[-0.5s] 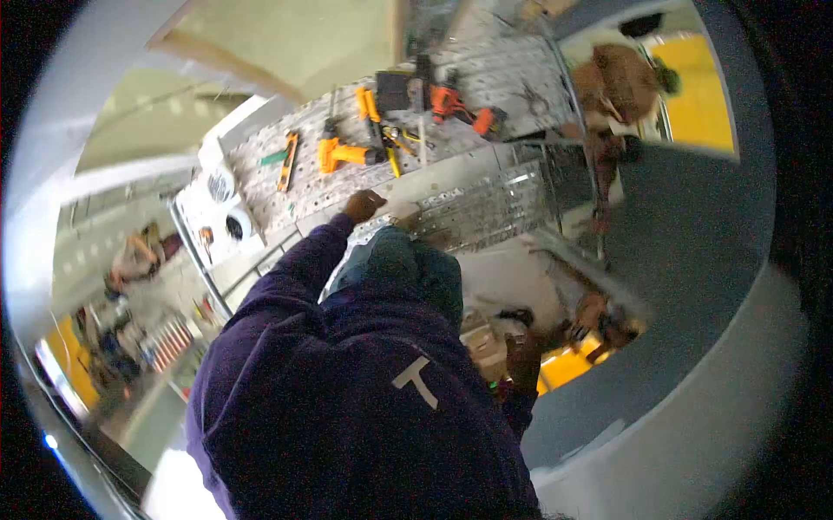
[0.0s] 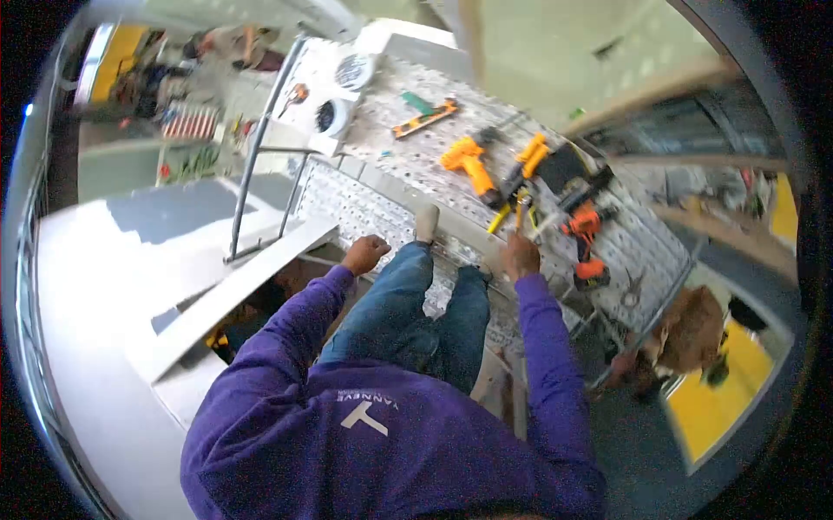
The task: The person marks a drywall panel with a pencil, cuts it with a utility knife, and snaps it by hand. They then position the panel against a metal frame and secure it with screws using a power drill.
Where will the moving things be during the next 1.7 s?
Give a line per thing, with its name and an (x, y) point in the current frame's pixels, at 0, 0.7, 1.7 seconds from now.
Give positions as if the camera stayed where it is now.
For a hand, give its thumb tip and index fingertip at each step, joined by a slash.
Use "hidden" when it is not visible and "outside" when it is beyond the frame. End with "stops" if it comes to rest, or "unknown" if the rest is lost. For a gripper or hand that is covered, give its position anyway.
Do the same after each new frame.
hammer with wooden handle: (522, 218) (510, 181) (510, 181)
left hand: (387, 247)/(383, 245) (326, 117)/(326, 105) (310, 107)/(310, 105)
right hand: (501, 247)/(508, 236) (474, 174)/(490, 158) (472, 174)/(490, 156)

